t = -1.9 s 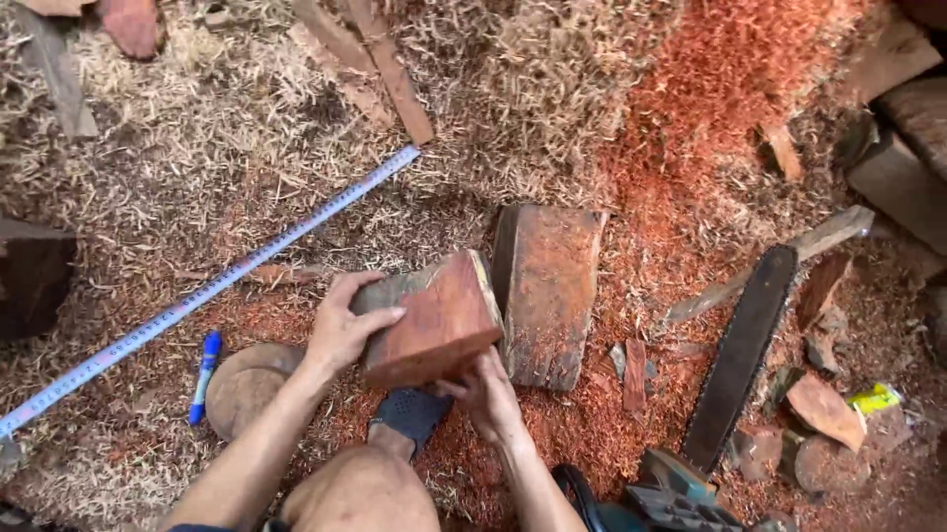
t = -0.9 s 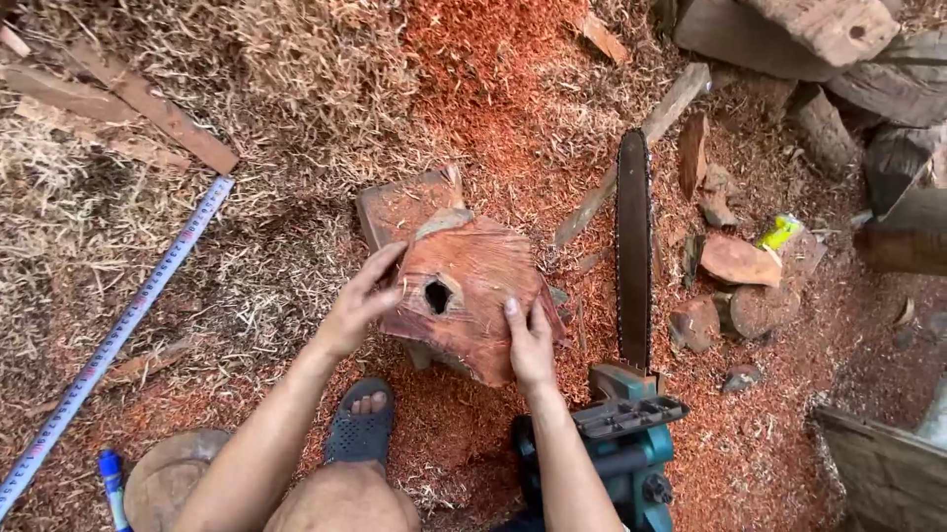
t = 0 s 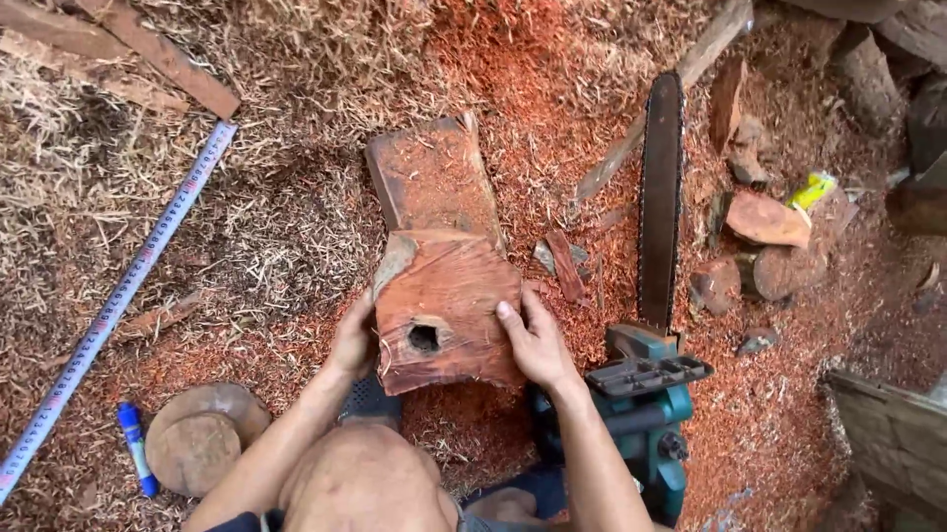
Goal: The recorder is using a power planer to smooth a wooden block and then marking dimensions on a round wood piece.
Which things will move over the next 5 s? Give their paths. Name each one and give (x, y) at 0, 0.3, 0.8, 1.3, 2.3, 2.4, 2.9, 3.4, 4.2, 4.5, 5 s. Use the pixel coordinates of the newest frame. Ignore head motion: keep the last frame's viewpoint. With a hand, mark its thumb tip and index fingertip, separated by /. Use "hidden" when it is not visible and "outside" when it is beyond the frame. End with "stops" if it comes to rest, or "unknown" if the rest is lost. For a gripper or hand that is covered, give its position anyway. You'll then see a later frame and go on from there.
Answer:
reddish wood block with a hole: (448, 310) (452, 309) (477, 283) (491, 312) (479, 285) (467, 267) (461, 252) (454, 283) (452, 275) (449, 336) (449, 274)
left hand: (367, 293)/(396, 282) (369, 282)/(398, 274) (367, 243)/(407, 207) (413, 275)/(401, 225) (408, 266)/(428, 217) (408, 249)/(415, 210) (405, 250)/(413, 187) (349, 286)/(357, 258) (328, 260)/(371, 249) (364, 299)/(382, 296) (384, 259)/(382, 227)
right hand: (502, 305)/(507, 278) (505, 302)/(511, 273) (610, 308)/(561, 251) (566, 306)/(543, 285) (556, 289)/(553, 253) (534, 262)/(534, 239) (558, 284)/(544, 267) (538, 181)/(519, 197) (567, 258)/(535, 241) (569, 294)/(530, 273) (559, 276)/(528, 251)

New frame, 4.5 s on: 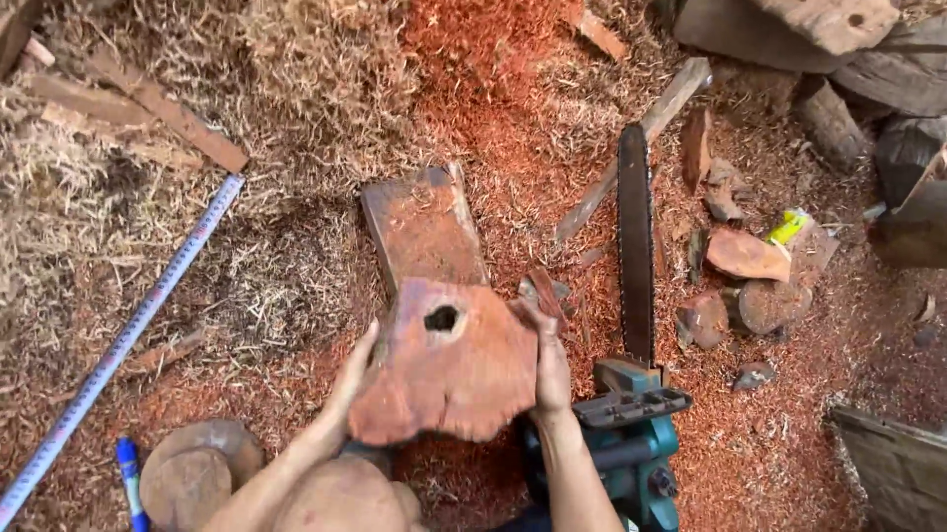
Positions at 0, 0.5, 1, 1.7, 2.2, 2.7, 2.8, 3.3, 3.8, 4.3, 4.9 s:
reddish wood block with a hole: (447, 362) (446, 302) (450, 288) (443, 321) (447, 301) (431, 302) (435, 298) (452, 293) (452, 293) (452, 293) (489, 248)
round stepped wooden template: (198, 473) (198, 473) (198, 473) (198, 473) (198, 473) (198, 473) (198, 473) (198, 473) (161, 479) (359, 313) (491, 290)
left hand: (367, 327)/(385, 325) (385, 288)/(384, 260) (397, 270)/(385, 243) (329, 190)/(360, 202) (407, 332)/(384, 281) (343, 298)/(370, 280) (346, 302)/(383, 286) (326, 276)/(296, 261) (240, 491)/(164, 448) (370, 391)/(365, 302) (417, 364)/(420, 242)
right hand: (558, 317)/(522, 299) (547, 301)/(520, 279) (531, 282)/(528, 265) (442, 416)/(484, 384) (469, 346)/(507, 308) (502, 316)/(521, 281) (498, 315)/(512, 278) (510, 331)/(526, 297) (558, 297)/(559, 264) (502, 378)/(536, 298) (488, 369)/(526, 289)

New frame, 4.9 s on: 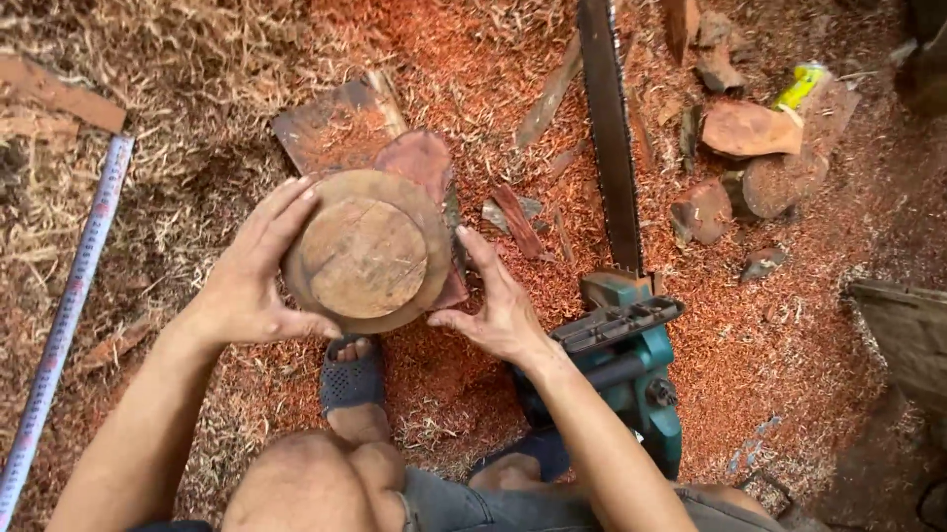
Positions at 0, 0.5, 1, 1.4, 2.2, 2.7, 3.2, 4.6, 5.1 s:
reddish wood block with a hole: (419, 185) (416, 173) (392, 247) (411, 188) (411, 187) (399, 192) stops
round stepped wooden template: (367, 251) (365, 241) (112, 170) (320, 203) (358, 268) (347, 271) (352, 256) (338, 261) (331, 264)
left hand: (331, 337)/(308, 195) (368, 320)/(328, 198) (189, 318)/(2, 175) (351, 315)/(302, 215) (265, 278)/(263, 230) (297, 294)/(296, 229) (295, 299)/(299, 240) (292, 291)/(317, 206) (286, 284)/(317, 196)
right hand: (430, 325)/(461, 230) (431, 321)/(467, 230) (428, 332)/(459, 244) (422, 329)/(451, 238) (423, 336)/(451, 248) (431, 330)/(460, 253) (422, 329)/(452, 241) (423, 327)/(458, 261) (402, 331)/(441, 249)

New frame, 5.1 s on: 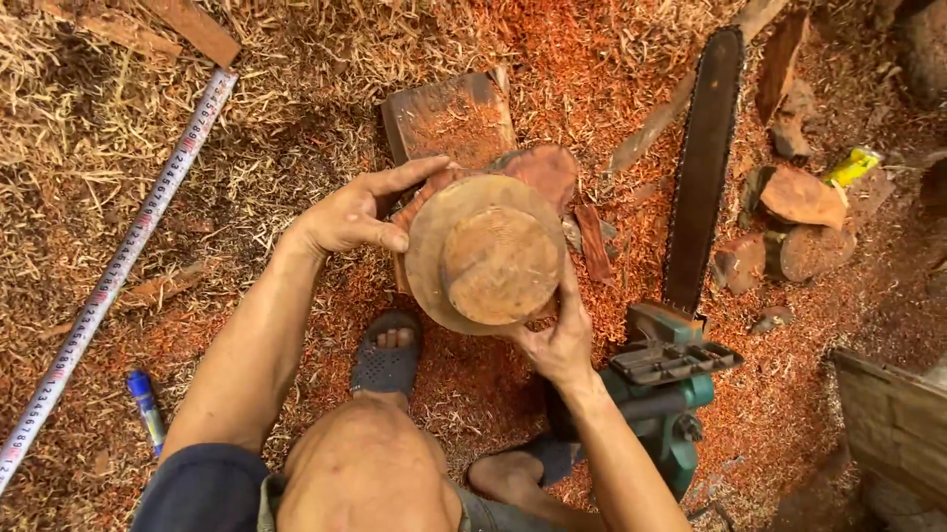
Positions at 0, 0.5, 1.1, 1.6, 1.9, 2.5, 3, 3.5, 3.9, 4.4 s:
round stepped wooden template: (487, 254) (492, 244) (485, 232) (449, 209) (476, 262) (490, 243) (490, 243) (490, 243) (490, 243) (483, 248)
blue marker pen: (148, 411) (148, 411) (148, 411) (148, 411) (148, 411) (140, 360) (278, 327) (557, 338) (616, 386) (601, 356)
blue marker cap: hidden hidden hidden hidden hidden hidden hidden hidden (529, 381) (524, 278)
left hand: (405, 256)/(440, 165) (402, 200)/(439, 165) (442, 205)/(457, 186) (449, 186)/(480, 183) (443, 183)/(474, 188) (147, 350)/(135, 366) (275, 357)/(274, 359) (477, 317)/(492, 301) (535, 409)/(545, 374) (525, 291)/(518, 258)
right hand: (494, 324)/(561, 253) (497, 342)/(561, 250) (538, 327)/(565, 275) unknown

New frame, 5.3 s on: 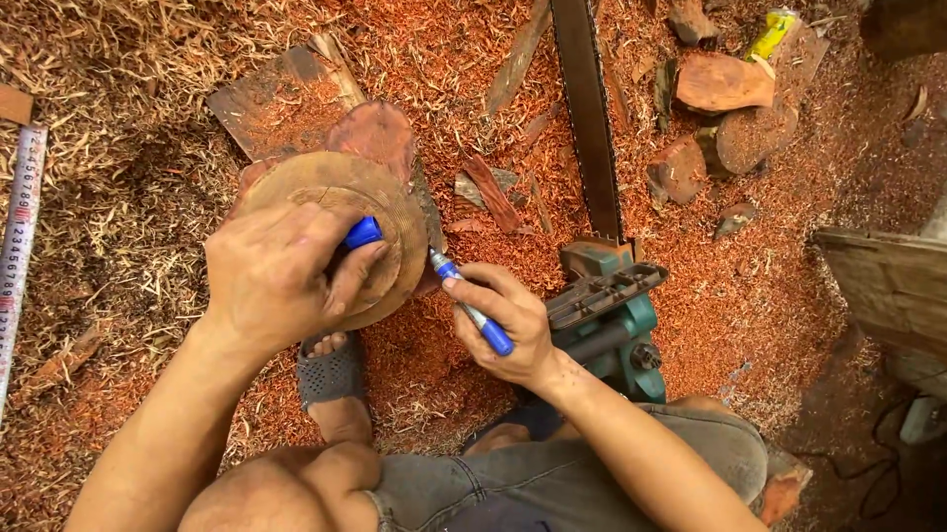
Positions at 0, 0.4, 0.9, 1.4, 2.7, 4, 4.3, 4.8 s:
round stepped wooden template: (337, 233) (337, 235) (332, 233) (334, 240) (338, 244) (308, 222) (340, 249) (371, 244)
blue marker pen: (472, 303) (454, 345) (420, 370) (469, 327) (320, 385) hidden (263, 183) (254, 141)
blue marker cap: (361, 232) (363, 230) (364, 229) (363, 237) (377, 244) hidden hidden hidden
left hand: (383, 243)/(359, 215) (383, 241)/(360, 213) (378, 240)/(356, 213) (378, 240)/(358, 221) (375, 266)/(365, 240) (367, 325)/(367, 293) (394, 348)/(390, 310) (429, 327)/(431, 308)
right hand: (462, 309)/(457, 280) (445, 351)/(428, 323) (419, 374)/(400, 343) (456, 330)/(442, 313) (324, 394)/(284, 366) unknown

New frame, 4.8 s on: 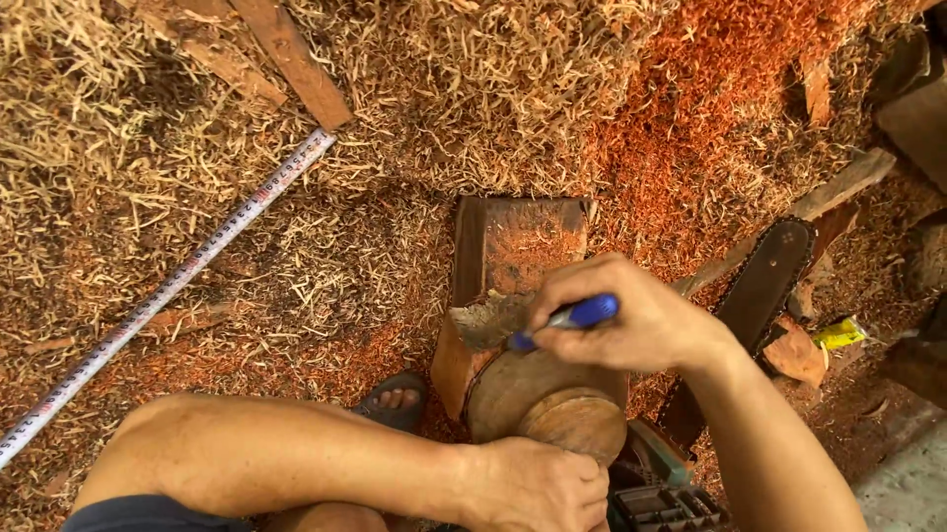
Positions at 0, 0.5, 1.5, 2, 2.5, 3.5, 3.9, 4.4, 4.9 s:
round stepped wooden template: (547, 406) (538, 420) (559, 425) (595, 451) (590, 470) (567, 468) (567, 468) (540, 440) (227, 418)
blue marker pen: (564, 321) (598, 329) (639, 466) (604, 485) (598, 469) outside outside (174, 385) (121, 415)
blue marker cap: hidden hidden (562, 520) (592, 516) (591, 524) outside outside hidden hidden
left hand: (570, 531)/(575, 509) outside/(598, 518) outside/(556, 505) outside/(594, 510) outside/(596, 519) outside outside (177, 428)/(139, 395) (185, 442)/(192, 379)
right hand: (542, 355)/(531, 341) (585, 354)/(576, 340) (655, 472)/(659, 466) (627, 497)/(628, 496) (615, 484)/(611, 475) outside outside (496, 481)/(579, 416) outside/(335, 479)

